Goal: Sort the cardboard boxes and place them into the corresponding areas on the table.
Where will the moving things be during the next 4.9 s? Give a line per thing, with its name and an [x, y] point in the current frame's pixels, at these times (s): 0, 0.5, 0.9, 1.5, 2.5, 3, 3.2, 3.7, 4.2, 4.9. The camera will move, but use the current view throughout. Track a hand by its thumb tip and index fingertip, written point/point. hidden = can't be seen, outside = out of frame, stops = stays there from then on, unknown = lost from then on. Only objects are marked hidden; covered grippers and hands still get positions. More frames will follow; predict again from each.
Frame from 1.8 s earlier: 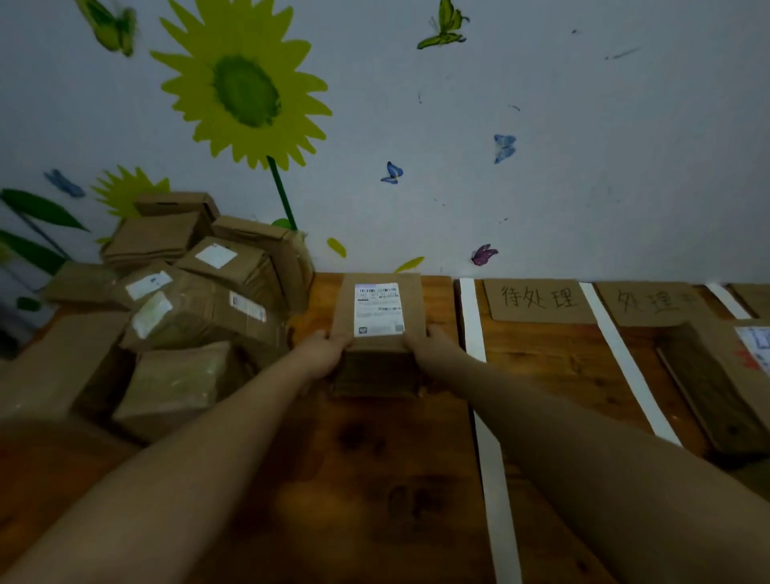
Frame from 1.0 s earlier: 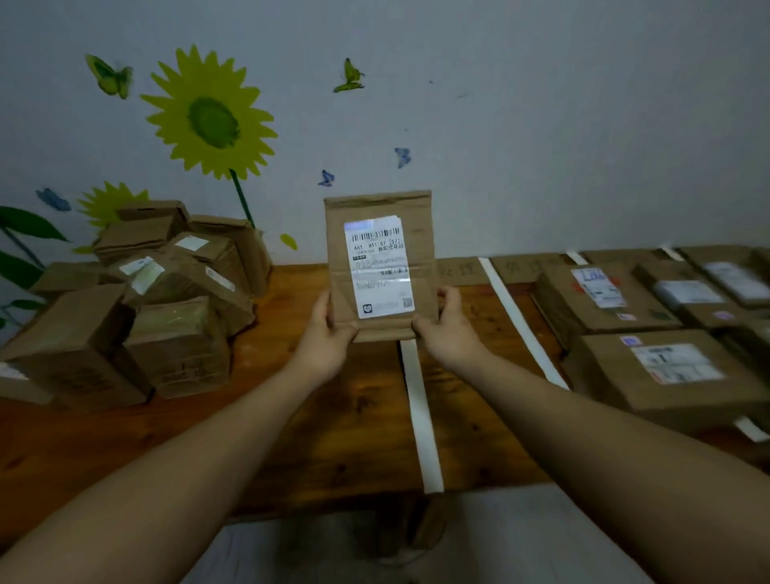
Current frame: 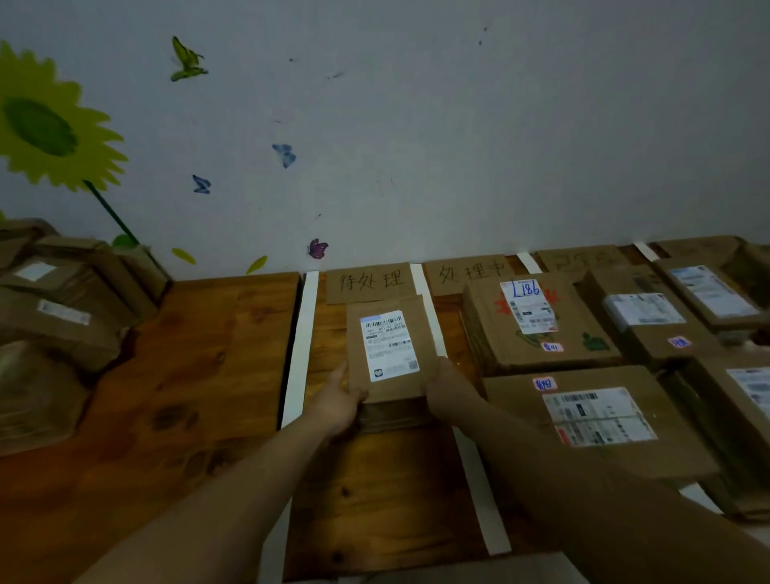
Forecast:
brown cardboard box with white shipping label: [392, 355] [397, 332] [403, 335] [402, 327] stops
small taped cardboard box: [36, 397] [36, 397] [36, 397] [36, 397] [27, 461] outside [13, 413] [260, 359] [305, 350] [328, 342]
left hand: [364, 386]/[350, 355] [373, 359]/[359, 330] [310, 326]/[288, 301] outside outside outside outside [187, 417]/[197, 378] [266, 365]/[273, 347] [305, 361]/[304, 337]
right hand: [427, 381]/[426, 367] [425, 360]/[438, 316] [363, 324]/[374, 302] outside/[3, 345] outside/[7, 450] outside outside [220, 437]/[250, 357] [304, 368]/[308, 349] [333, 365]/[338, 351]

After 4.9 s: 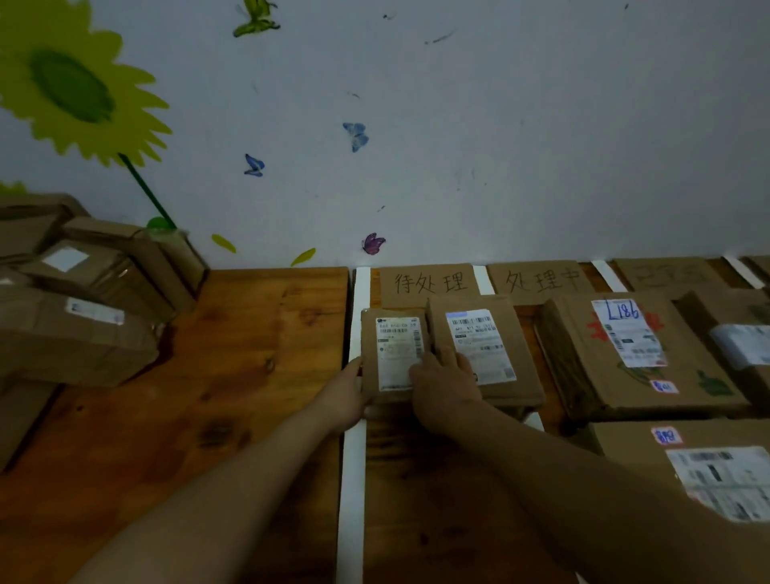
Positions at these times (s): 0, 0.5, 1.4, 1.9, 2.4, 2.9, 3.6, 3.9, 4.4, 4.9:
long tape-wrapped box with yellow-marked label: [75, 337] [75, 337] [63, 341] [120, 346] [125, 436] [136, 457] [414, 522] [478, 523] [519, 434] [532, 443]
left hand: [379, 388]/[374, 356] [159, 370]/[136, 328] outside [15, 383]/[33, 323] outside/[10, 496] outside/[8, 534] outside outside [476, 532]/[470, 475] [547, 559]/[522, 506]
right hand: [411, 394]/[413, 374] [227, 360]/[250, 325] outside [25, 378]/[50, 313] [30, 500]/[64, 480] outside/[42, 555] outside outside [552, 563]/[562, 508] [624, 575]/[627, 487]

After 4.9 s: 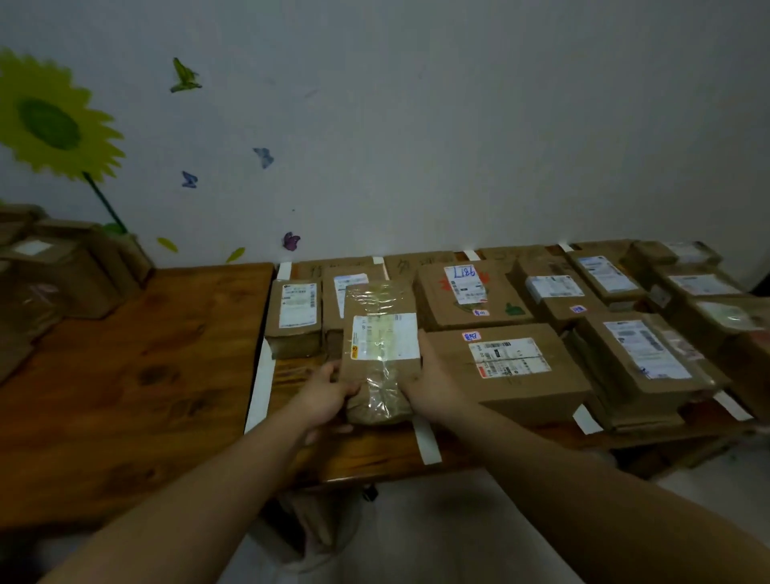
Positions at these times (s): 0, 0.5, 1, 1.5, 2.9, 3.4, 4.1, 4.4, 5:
long tape-wrapped box with yellow-marked label: [381, 349] [360, 414] [374, 398] hidden [392, 395] stops
tall cardboard box with red-edged label and red sticker: outside outside outside outside outside outside [230, 408] [283, 384] [305, 374]
left hand: [356, 382]/[350, 363] [341, 455]/[334, 417] [330, 406]/[310, 379] outside outside outside [140, 453]/[163, 384] [228, 408]/[242, 359] [246, 385]/[248, 348]
right hand: [387, 370]/[397, 330] [362, 441]/[376, 396] [368, 410]/[374, 385] [47, 359]/[89, 325] outside outside [183, 449]/[220, 400] [262, 401]/[286, 370] [277, 372]/[295, 360]

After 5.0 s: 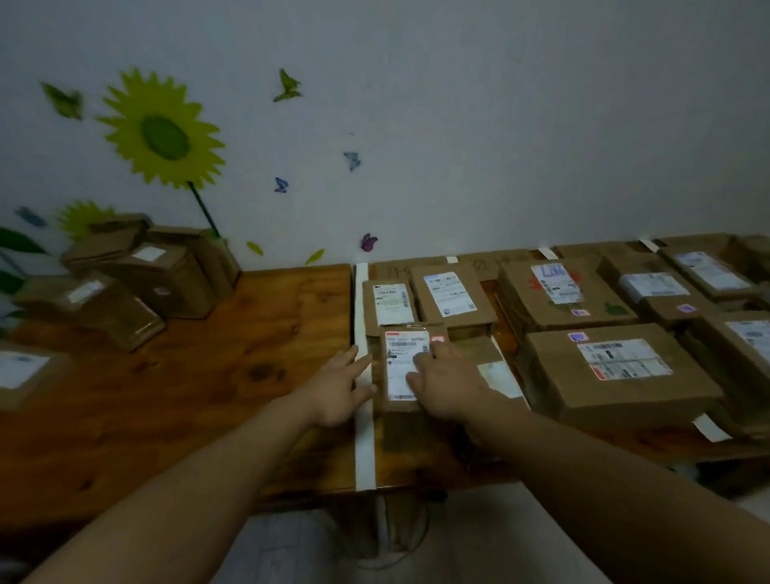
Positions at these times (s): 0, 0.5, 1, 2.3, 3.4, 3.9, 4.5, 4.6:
narrow cardboard box with wrap-around white label: [108, 308] [108, 308] [108, 308] [34, 302] [289, 386] [446, 320] [480, 367] [485, 366]
left hand: [378, 380]/[371, 345] [77, 349]/[59, 324] outside outside [240, 422]/[245, 363] [413, 321]/[423, 303] [426, 410]/[436, 357] [427, 409]/[436, 358]
right hand: [406, 368]/[414, 357] [159, 342]/[180, 308] [37, 310]/[67, 279] outside [244, 441]/[281, 387] [435, 393]/[446, 332] [491, 406]/[481, 373] [490, 408]/[483, 375]

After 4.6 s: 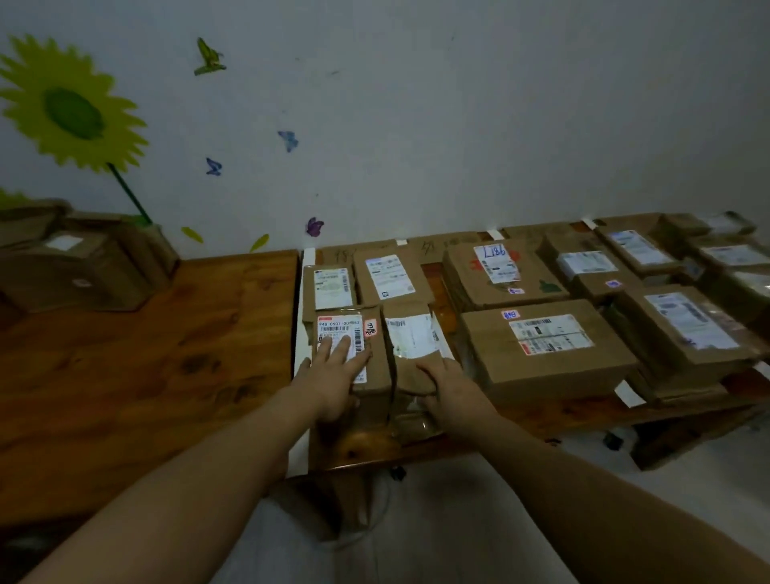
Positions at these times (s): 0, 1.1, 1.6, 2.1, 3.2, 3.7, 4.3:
cardboard box with blue-cornered label and small white sticker: [87, 271] [87, 271] [77, 260] [73, 309] [190, 292] [592, 445] [759, 308]
left hand: [356, 394]/[367, 342] outside [31, 270]/[26, 228] [20, 281]/[30, 303] [80, 328]/[105, 276] [551, 560]/[556, 425] [754, 336]/[744, 283]
right hand: [415, 390]/[410, 358] outside/[28, 244] [62, 277]/[68, 238] [51, 269]/[92, 265] [119, 379]/[157, 308] [550, 561]/[630, 484] [759, 362]/outside

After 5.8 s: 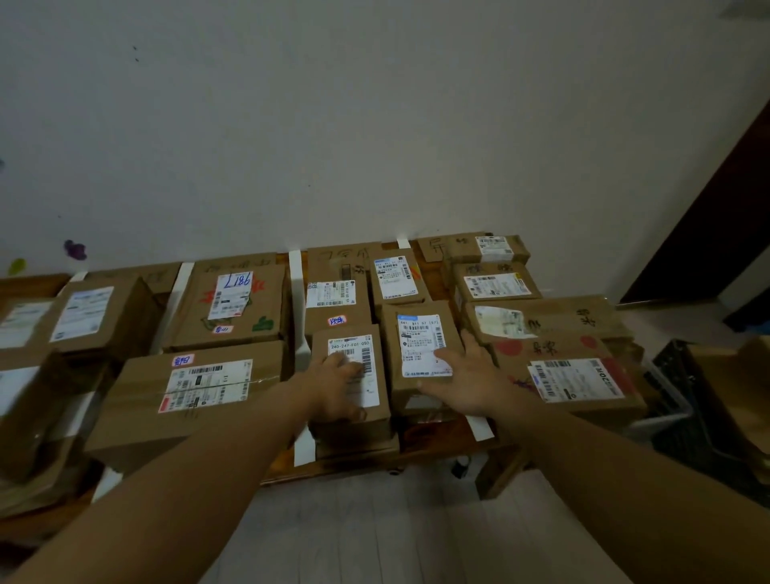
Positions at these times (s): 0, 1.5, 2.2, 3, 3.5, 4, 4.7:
left hand: [366, 413]/[363, 357] outside outside outside outside outside outside
right hand: [415, 381]/[434, 341] outside outside outside outside outside outside

